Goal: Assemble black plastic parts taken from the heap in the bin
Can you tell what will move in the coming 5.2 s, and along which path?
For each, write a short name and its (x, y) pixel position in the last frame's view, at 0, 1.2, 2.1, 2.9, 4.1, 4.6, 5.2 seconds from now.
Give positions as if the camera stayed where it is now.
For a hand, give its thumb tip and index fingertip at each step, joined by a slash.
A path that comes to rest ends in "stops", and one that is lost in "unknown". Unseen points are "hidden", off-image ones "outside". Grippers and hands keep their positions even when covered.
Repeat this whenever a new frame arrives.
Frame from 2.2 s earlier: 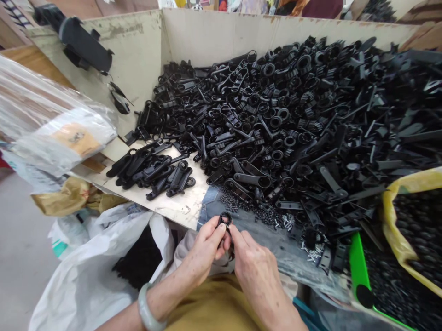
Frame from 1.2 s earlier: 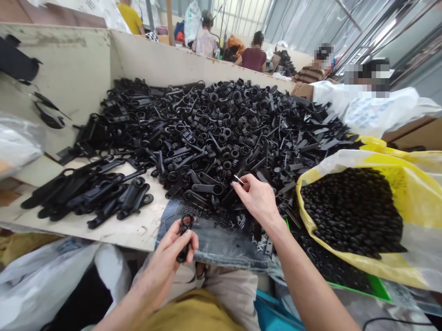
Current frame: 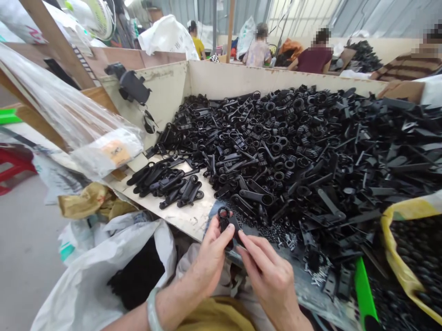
black plastic arm with ring end: (225, 225) (186, 193) (192, 189) stops
black plastic arm with ring end: hidden hidden (261, 221) (249, 242) (244, 263) (244, 246) (231, 253)
small metal-tipped pick tool: (238, 241) (228, 212) (277, 208) (282, 250) hidden (266, 237) (253, 248)
left hand: (236, 222)/(231, 212) (188, 195)/(192, 189) (272, 228)/(274, 219) (250, 253)/(258, 248) (250, 267)/(258, 264) (237, 253)/(244, 237) (242, 253)/(243, 252)
right hand: (247, 250)/(237, 233) (223, 224)/(223, 205) (276, 211)/(270, 211) (264, 242)/(259, 239) (261, 267)/(250, 260) (248, 241)/(245, 233) (239, 245)/(234, 231)

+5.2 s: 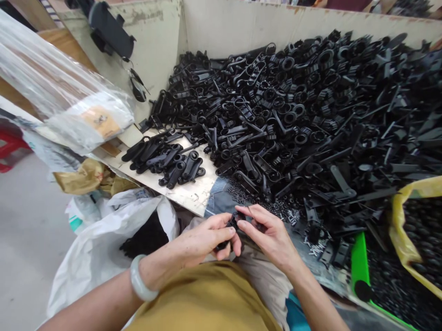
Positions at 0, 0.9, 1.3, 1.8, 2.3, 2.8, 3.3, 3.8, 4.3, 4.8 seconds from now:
black plastic arm with ring end: (231, 228) (225, 218) (230, 202) (235, 201) (218, 199) (213, 196) (227, 202) (235, 209) (242, 213) (242, 221)
small metal-tipped pick tool: (254, 223) (260, 220) (246, 199) (248, 208) (253, 207) (241, 202) (259, 215) (266, 224) (274, 231) (272, 231)
left hand: (244, 228)/(243, 228) (233, 220)/(235, 221) (229, 203)/(228, 208) (234, 203)/(233, 208) (231, 201)/(227, 211) (229, 197)/(223, 204) (244, 205)/(237, 214) (254, 212)/(246, 219) (260, 214)/(250, 222) (257, 225)/(253, 228)
right hand: (240, 221)/(234, 208) (250, 216)/(241, 210) (249, 199)/(245, 203) (250, 210)/(244, 215) (245, 204)/(239, 203) (240, 200)/(237, 203) (248, 209)/(244, 211) (254, 218)/(250, 217) (261, 223)/(257, 218) (259, 226)/(257, 223)

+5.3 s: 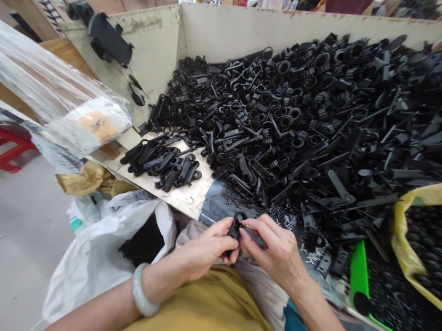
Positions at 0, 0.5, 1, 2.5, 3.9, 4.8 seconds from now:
black plastic arm with ring end: (234, 231) (234, 221) (233, 220) (228, 216) (228, 214) (230, 205)
small metal-tipped pick tool: (253, 234) hidden hidden (240, 231) (235, 231) (240, 235)
flat black plastic cover: hidden hidden hidden hidden (232, 223) (231, 210)
left hand: (239, 249)/(241, 236) (238, 226)/(235, 235) (235, 224)/(232, 234) (239, 218)/(233, 222) unknown
right hand: (247, 229)/(244, 226) (245, 234)/(236, 223) (253, 235)/(239, 228) (250, 236)/(237, 230) (239, 232)/(233, 215) (238, 233)/(233, 219)

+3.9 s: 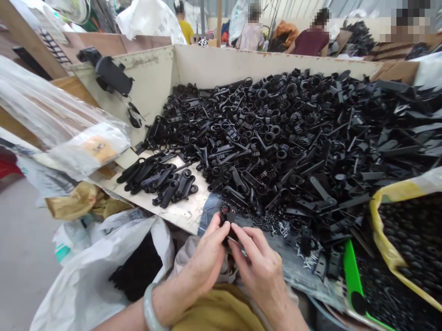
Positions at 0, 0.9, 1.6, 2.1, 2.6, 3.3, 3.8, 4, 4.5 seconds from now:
black plastic arm with ring end: (227, 225) (228, 216) (169, 176) hidden hidden hidden hidden hidden hidden
black plastic arm with ring end: hidden hidden hidden (245, 200) (236, 234) (237, 238) (240, 246) (238, 248) (237, 266)
small metal-tipped pick tool: (234, 242) (239, 245) (232, 192) (248, 188) (261, 184) (257, 250) (261, 250) (261, 249) (260, 246)
flat black plastic cover: (231, 234) (230, 221) hidden hidden hidden hidden hidden hidden hidden
right hand: (238, 243)/(232, 226) (237, 244)/(231, 230) (238, 209)/(236, 197) (264, 208)/(263, 209) (265, 189)/(261, 185) (251, 246)/(248, 237) (255, 248)/(246, 236) (255, 250)/(243, 239) (257, 274)/(238, 260)

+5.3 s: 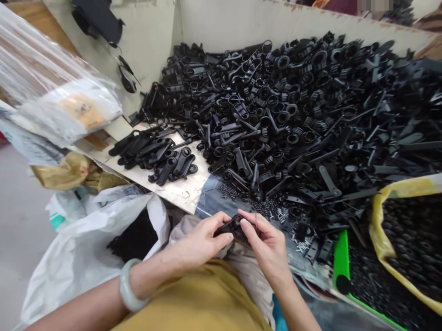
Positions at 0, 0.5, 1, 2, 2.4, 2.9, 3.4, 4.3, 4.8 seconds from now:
black plastic arm with ring end: (229, 226) (221, 234) (209, 205) (218, 202) (228, 204) (221, 207) (224, 212) (228, 218) (234, 227)
small metal-tipped pick tool: (256, 223) (246, 228) (255, 222) (237, 206) (240, 204) (257, 221) (258, 228) (264, 236) (274, 234)
left hand: (232, 237)/(235, 224) (238, 233)/(235, 232) (222, 210)/(220, 211) (216, 202)/(216, 208) (222, 205)/(224, 209) (235, 207)/(226, 216) (242, 214)/(233, 219) (250, 219)/(239, 225) (252, 233)/(248, 228)
right hand: (243, 220)/(237, 210) (233, 224)/(226, 216) (244, 218)/(239, 211) (236, 205)/(231, 206) (238, 200)/(232, 201) (247, 215)/(243, 215) (246, 221)/(242, 223) (250, 225)/(246, 221) (256, 227)/(255, 224)

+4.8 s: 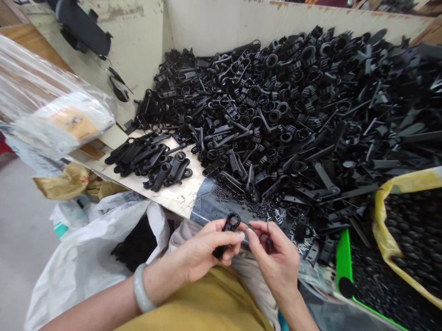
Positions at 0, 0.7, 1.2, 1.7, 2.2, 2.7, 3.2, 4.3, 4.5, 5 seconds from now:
black plastic arm with ring end: (227, 232) (228, 226) (222, 220) (222, 218) (219, 216) (222, 221) (228, 219) (223, 218) (232, 221) (233, 227)
small metal-tipped pick tool: (268, 237) (246, 242) (237, 230) hidden hidden hidden hidden hidden hidden hidden
flat black plastic cover: hidden hidden hidden hidden hidden (321, 167) (227, 226) (221, 227) hidden hidden
left hand: (244, 238)/(242, 233) (230, 235)/(229, 239) (225, 222)/(224, 230) (226, 219)/(227, 226) (228, 217)/(223, 221) (236, 217)/(233, 212) (228, 203)/(238, 209) (232, 215)/(233, 211) (234, 225)/(235, 209) (228, 238)/(233, 214)
right hand: (250, 231)/(249, 227) (236, 234)/(229, 234) (242, 238)/(231, 223) (240, 232)/(226, 220) (233, 234)/(224, 226) (322, 170)/(325, 163) (244, 239)/(226, 228) (240, 243)/(228, 226) (236, 228)/(236, 226) (232, 226)/(237, 238)

